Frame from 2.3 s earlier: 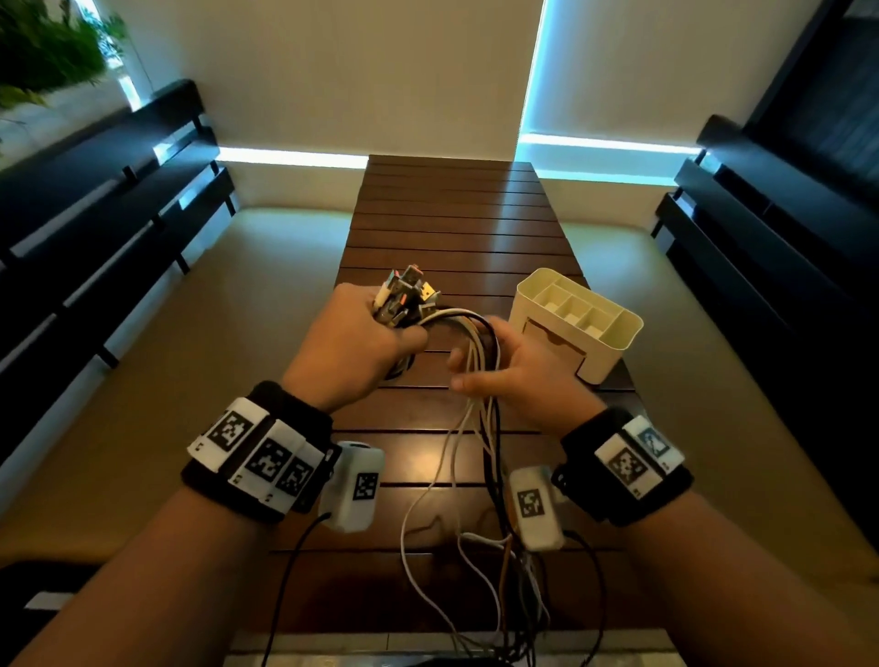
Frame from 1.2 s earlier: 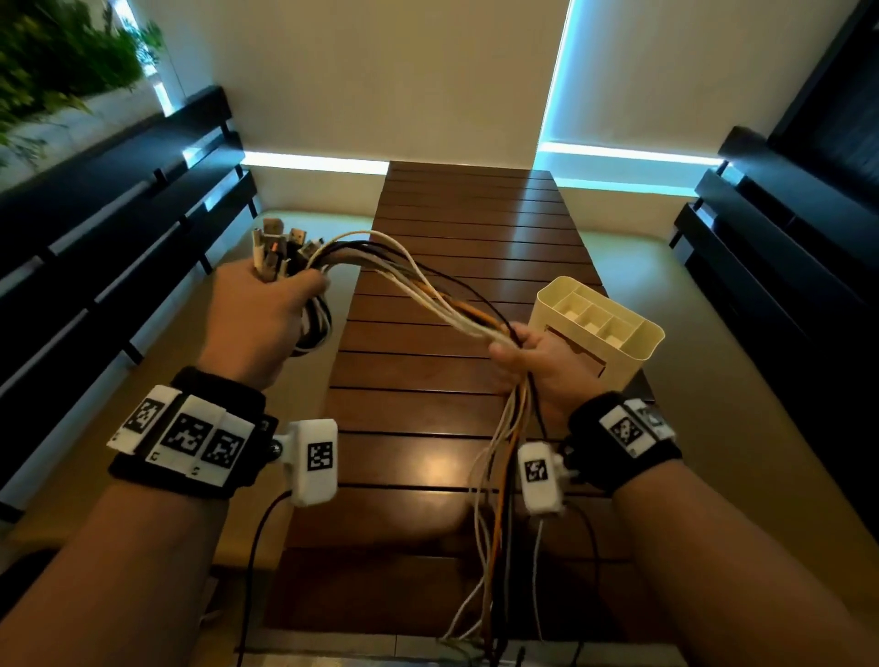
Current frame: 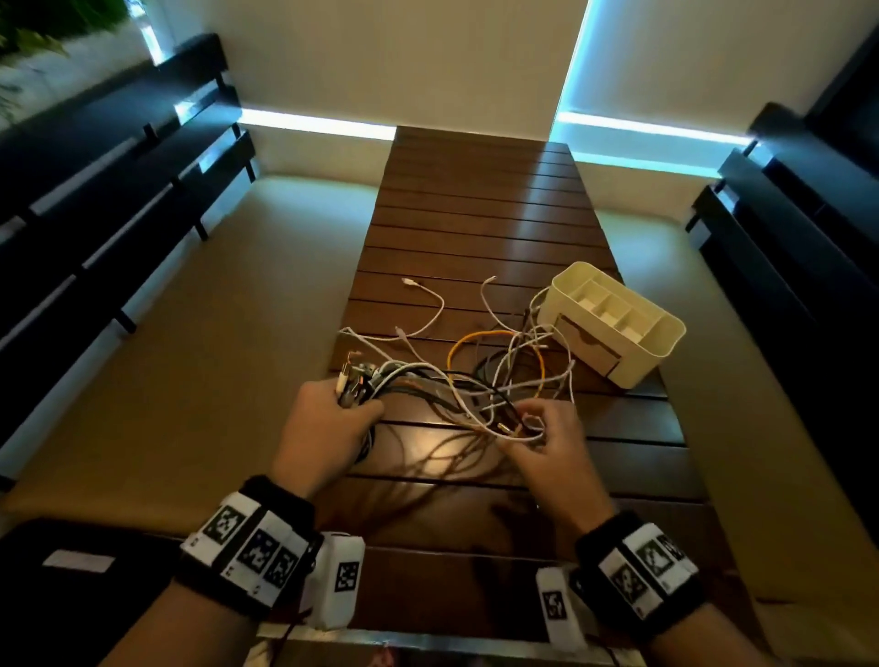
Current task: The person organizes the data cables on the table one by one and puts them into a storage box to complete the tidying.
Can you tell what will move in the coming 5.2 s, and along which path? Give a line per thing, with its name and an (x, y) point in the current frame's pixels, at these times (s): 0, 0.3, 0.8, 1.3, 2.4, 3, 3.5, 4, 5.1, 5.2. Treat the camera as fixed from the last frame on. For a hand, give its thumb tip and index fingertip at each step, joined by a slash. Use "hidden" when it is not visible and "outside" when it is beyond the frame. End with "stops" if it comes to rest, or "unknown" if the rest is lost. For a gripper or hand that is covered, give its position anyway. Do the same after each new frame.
bundle of white, black and orange data cables: (446, 385) (449, 379) (449, 380) (437, 375) (443, 420) (462, 418) (434, 419) (433, 410) (473, 427) (472, 426)
left hand: (378, 404)/(350, 413) (372, 392)/(348, 406) (382, 408)/(363, 423) (395, 400)/(367, 421) (439, 391)/(438, 414) (469, 366)/(460, 386) (395, 324)/(385, 367) (373, 321)/(369, 361) (509, 445)/(505, 434) (511, 450)/(503, 434)
right hand: (495, 441)/(509, 418) (548, 383)/(541, 415) (524, 384)/(519, 386) (498, 219)/(492, 212) (481, 383)/(466, 409) (436, 479)/(417, 392) (447, 449)/(449, 449) (477, 425)/(470, 420) (488, 402)/(486, 388) (485, 400)/(487, 387)

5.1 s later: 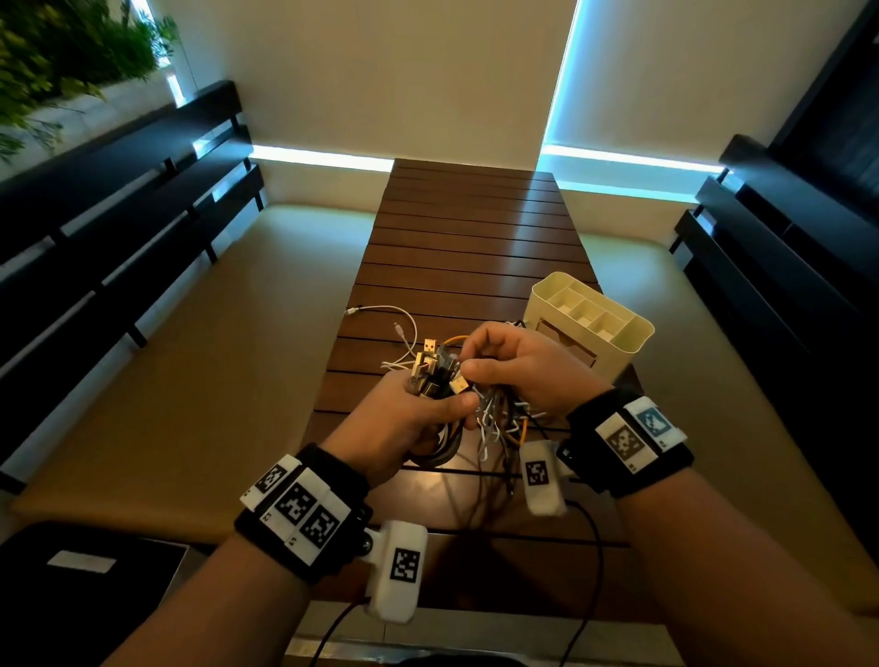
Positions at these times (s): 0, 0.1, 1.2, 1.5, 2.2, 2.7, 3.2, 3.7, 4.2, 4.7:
bundle of white, black and orange data cables: (446, 388) (445, 388) (436, 367) (431, 370) (429, 349) (430, 347) (439, 357) (437, 360) (438, 375) (437, 375)
left hand: (474, 398)/(473, 395) (476, 404)/(472, 395) (427, 364)/(418, 366) (442, 362)/(444, 369) (419, 346)/(418, 345) (432, 342)/(447, 345) (433, 335)/(445, 342) (427, 316)/(451, 310) (434, 329)/(458, 323) (456, 354)/(472, 332)
right hand: (459, 367)/(459, 359) (456, 365)/(459, 357) (470, 405)/(476, 325) (444, 337)/(432, 354) (459, 364)/(455, 353) (469, 334)/(449, 349) (460, 344)/(456, 301) (466, 333)/(461, 302) (467, 319)/(461, 297) (453, 322)/(454, 295)

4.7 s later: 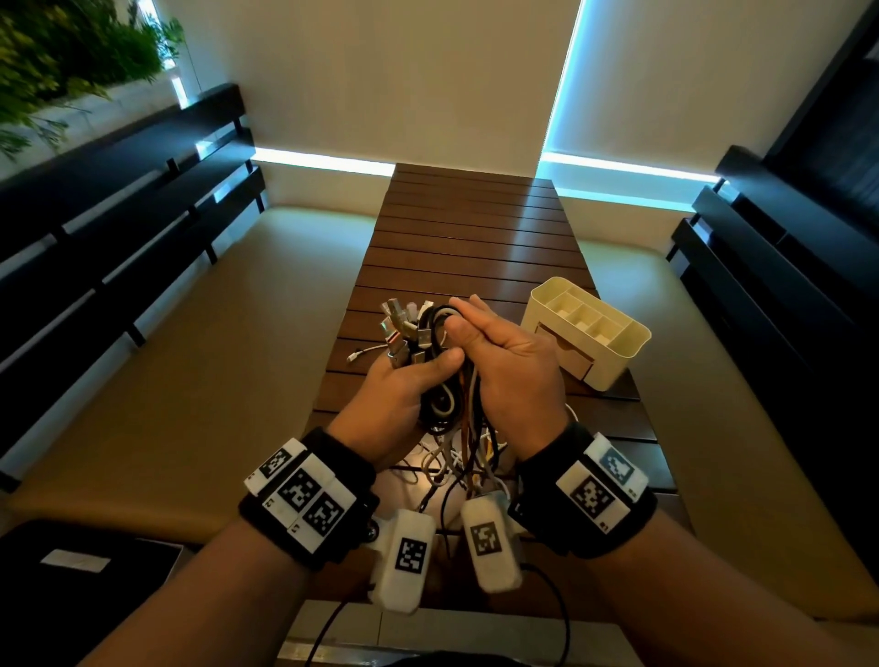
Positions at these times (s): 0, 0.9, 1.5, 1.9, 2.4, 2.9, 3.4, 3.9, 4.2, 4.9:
bundle of white, black and orange data cables: (438, 374) (408, 343) (382, 383) (397, 375) (386, 383) (366, 281) (379, 382) (402, 367) (384, 374) (392, 402)
left hand: (457, 353)/(473, 333) (432, 297)/(440, 293) (370, 328)/(372, 331) (391, 316)/(393, 315) (395, 358)/(398, 358) (355, 258)/(358, 261) (382, 368)/(386, 372) (426, 341)/(431, 337) (389, 322)/(391, 329) (399, 382)/(413, 376)
right hand: (454, 322)/(455, 296) (465, 407)/(466, 406) (473, 461)/(486, 363) (451, 372)/(415, 404) (458, 367)/(509, 333) (423, 207)/(464, 139) (439, 387)/(478, 393) (400, 434)/(400, 433) (402, 425)/(408, 426) (446, 397)/(439, 378)

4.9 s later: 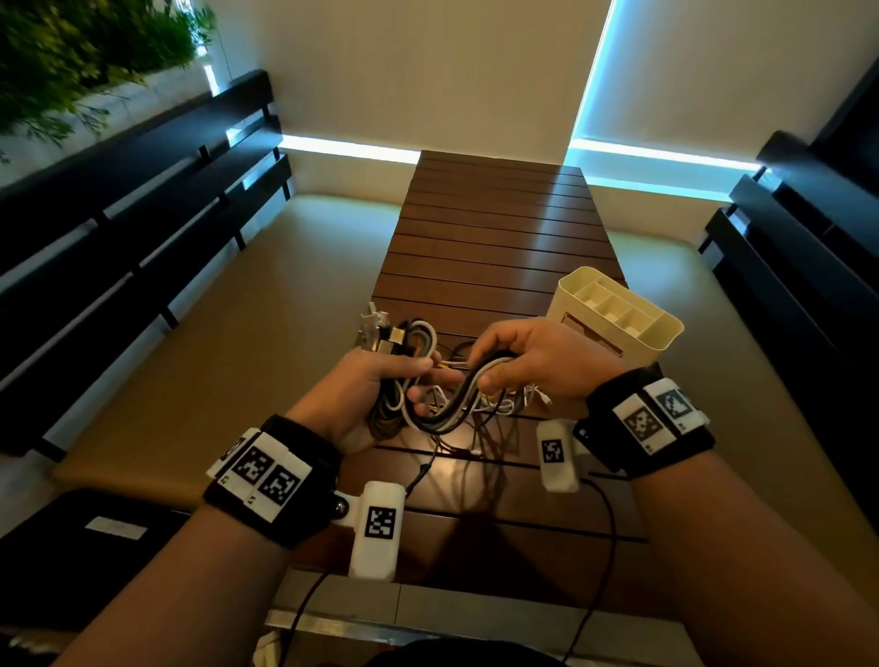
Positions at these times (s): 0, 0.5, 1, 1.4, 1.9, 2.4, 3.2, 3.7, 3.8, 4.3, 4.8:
bundle of white, black and orange data cables: (423, 385) (448, 384) (449, 383) (452, 378) (456, 374) (433, 303) (394, 347) (354, 401) (351, 407) (351, 402) (311, 397)
left hand: (431, 365)/(444, 360) (466, 376)/(480, 366) (464, 372)/(481, 377) (469, 365)/(472, 373) (483, 397)/(495, 373) (450, 329)/(467, 309) (392, 353)/(396, 340) (344, 397)/(341, 400) (339, 403)/(337, 404) (336, 392)/(329, 393) (302, 394)/(293, 402)
right hand: (477, 382)/(470, 363) (479, 366)/(478, 328) (471, 389)/(481, 382) (473, 408)/(500, 373) (472, 392)/(450, 329) (470, 287)/(474, 290) (428, 383)/(446, 390) (399, 341)/(402, 346) (387, 350)/(388, 354) (372, 349)/(379, 361) (305, 332)/(305, 347)

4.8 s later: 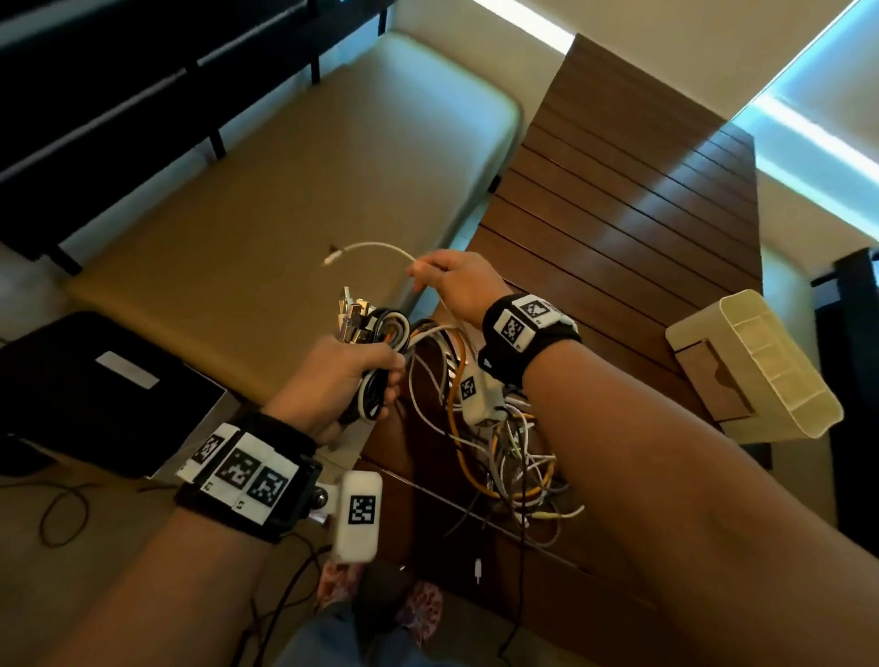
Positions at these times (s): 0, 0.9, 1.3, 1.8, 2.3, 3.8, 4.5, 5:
bundle of white, black and orange data cables: (409, 360) (681, 427) (766, 417) (842, 470) outside (781, 346) (769, 444) (725, 471)
left hand: (407, 361)/(397, 372) (726, 462)/(713, 428) (861, 479)/(800, 451) (839, 491)/(874, 463) outside outside (875, 465)/(843, 459) outside/(857, 469)
right hand: (416, 263)/(409, 282) (737, 410)/(707, 344) (827, 427)/(779, 418) outside outside (764, 408)/(783, 401) (858, 467)/(723, 428) (791, 461)/(848, 393)

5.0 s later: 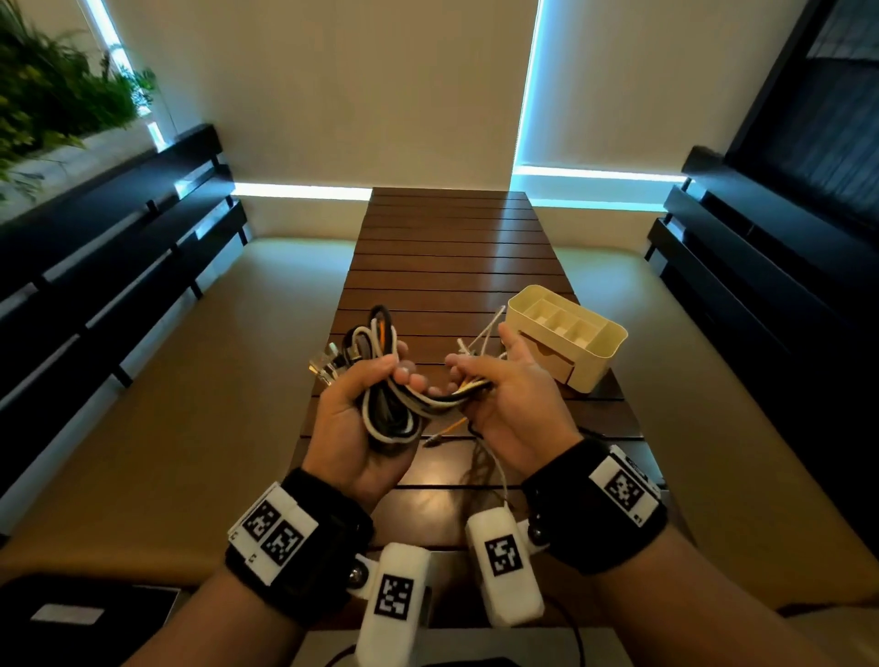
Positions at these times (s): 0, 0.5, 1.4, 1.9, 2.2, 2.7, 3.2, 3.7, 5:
bundle of white, black and orange data cables: (396, 388) (426, 395) (414, 387) (420, 386) (417, 387) (417, 389) (415, 391) (409, 382) (397, 362)
left hand: (406, 358)/(409, 347) (436, 382)/(454, 376) (426, 377)/(444, 372) (432, 377)/(452, 367) (433, 380)/(451, 368) (433, 381)/(451, 374) (431, 382)/(455, 366) (418, 369)/(440, 363) (414, 372)/(434, 334)
right hand: (459, 367)/(496, 316) (454, 353)/(490, 299) (474, 341)/(500, 318) (452, 351)/(463, 344) (453, 355)/(467, 335) (440, 376)/(452, 319) (434, 402)/(426, 337) (453, 372)/(443, 361) (472, 360)/(466, 331)

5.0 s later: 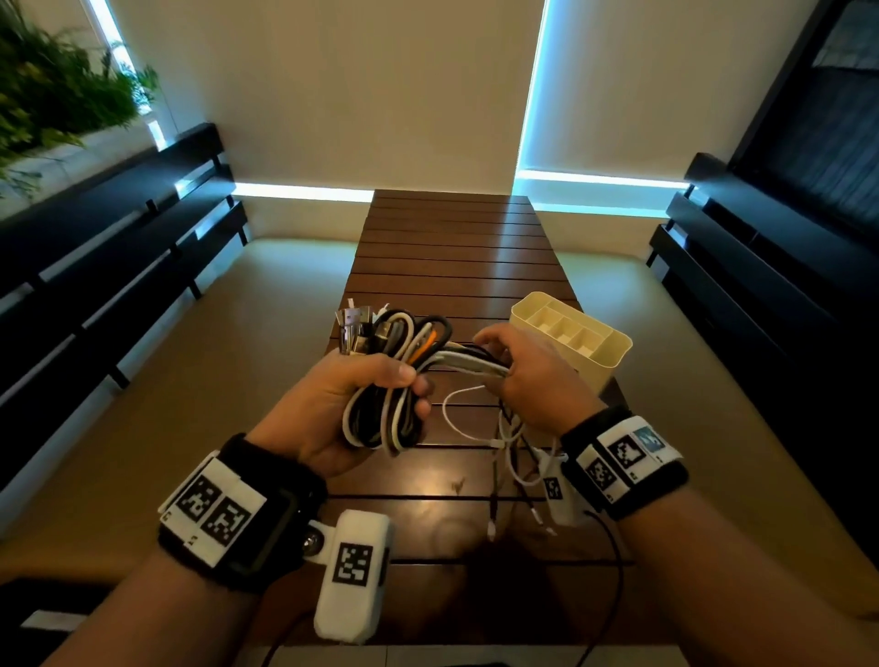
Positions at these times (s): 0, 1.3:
bundle of white, black and orange data cables: (401, 374) (384, 387)
left hand: (421, 389)/(440, 347) (399, 403)/(422, 369)
right hand: (477, 371)/(471, 342) (413, 449)/(395, 420)

